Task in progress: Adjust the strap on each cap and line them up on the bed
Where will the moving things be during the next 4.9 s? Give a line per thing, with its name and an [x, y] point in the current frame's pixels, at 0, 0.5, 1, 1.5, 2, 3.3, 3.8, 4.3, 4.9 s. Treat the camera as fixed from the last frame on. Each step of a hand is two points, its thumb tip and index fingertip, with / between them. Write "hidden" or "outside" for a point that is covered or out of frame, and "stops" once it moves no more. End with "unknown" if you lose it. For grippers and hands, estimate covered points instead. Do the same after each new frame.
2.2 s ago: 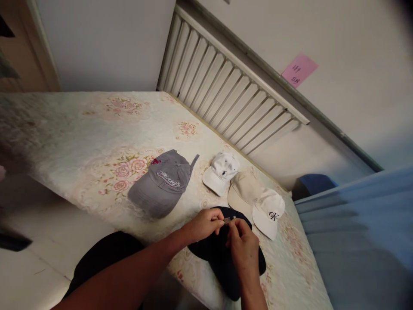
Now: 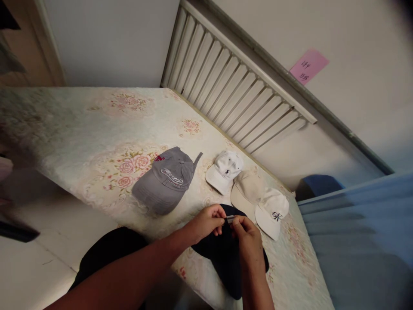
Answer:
right hand: [235, 219]/[234, 227] [234, 219]/[233, 226] [234, 217]/[232, 224] [228, 221]/[230, 211] [230, 223]/[228, 217] [236, 223]/[234, 226] [251, 218]/[250, 221] [249, 218]/[249, 222] [247, 222]/[247, 226]

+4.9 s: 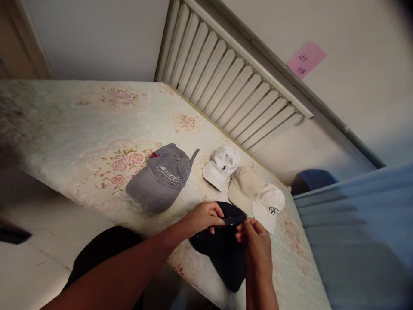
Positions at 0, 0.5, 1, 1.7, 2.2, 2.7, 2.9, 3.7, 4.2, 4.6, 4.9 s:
dark navy baseball cap: [226, 245] [226, 241] [225, 238] [228, 236] stops
left hand: [224, 222]/[221, 217] [221, 218]/[222, 217] [204, 198]/[207, 197] [202, 227]/[207, 200] [202, 229]/[206, 201] [204, 225]/[208, 201] [205, 225]/[208, 201] [206, 223]/[208, 201] [202, 226]/[208, 202] [204, 228]/[207, 201] [206, 234]/[203, 200]
right hand: [244, 218]/[244, 221] [230, 225]/[226, 228] [228, 222]/[229, 224] [228, 220]/[229, 222] [224, 225]/[228, 224] [221, 223]/[225, 223] [221, 222]/[224, 218] [221, 221]/[224, 214] stops

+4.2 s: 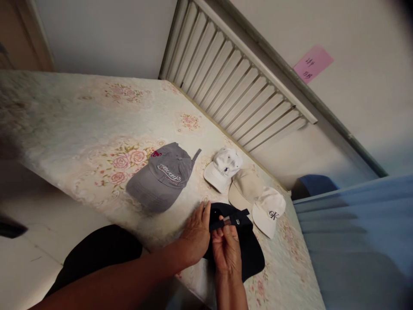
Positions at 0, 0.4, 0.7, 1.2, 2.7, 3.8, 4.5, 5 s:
left hand: [202, 228]/[209, 203] [204, 230]/[208, 202] [206, 236]/[204, 201] [204, 240]/[205, 201] [212, 244]/[206, 204] unknown
right hand: [224, 223]/[227, 217] [224, 224]/[227, 217] [224, 226]/[227, 218] [226, 227]/[225, 225] [236, 217]/[235, 213] [226, 215]/[230, 214] [228, 214]/[234, 218] [231, 214]/[234, 217]

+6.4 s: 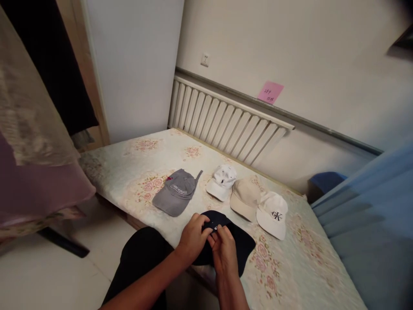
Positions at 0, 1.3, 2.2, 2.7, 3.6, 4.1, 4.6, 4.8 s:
left hand: [206, 229]/[210, 223] [207, 233]/[204, 234] [208, 233]/[205, 238] [207, 240]/[206, 242] [210, 238]/[204, 240] [208, 240]/[204, 240] stops
right hand: [218, 225]/[218, 224] [214, 242]/[213, 231] [216, 238]/[214, 228] [214, 238]/[214, 230] stops

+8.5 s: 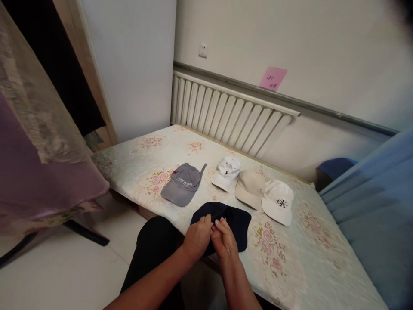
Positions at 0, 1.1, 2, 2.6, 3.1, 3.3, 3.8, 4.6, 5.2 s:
dark navy baseball cap: [221, 226] [221, 226] [222, 225] [220, 225] [226, 216] [231, 209] [244, 223] [253, 224] [252, 217]
left hand: [208, 225]/[210, 219] [209, 226]/[210, 227] [206, 220]/[206, 221] [193, 231]/[191, 220] [213, 228]/[202, 209] [208, 217]/[209, 205] [221, 216]/[223, 212] [240, 206]/[252, 204] [233, 198]/[240, 191]
right hand: [215, 221]/[220, 218] [215, 221]/[219, 217] [210, 216]/[208, 218] [215, 207]/[219, 211] [235, 199]/[242, 202] [254, 200]/[257, 198] [270, 210]/[271, 206] [272, 213]/[271, 210] [277, 213]/[275, 207]

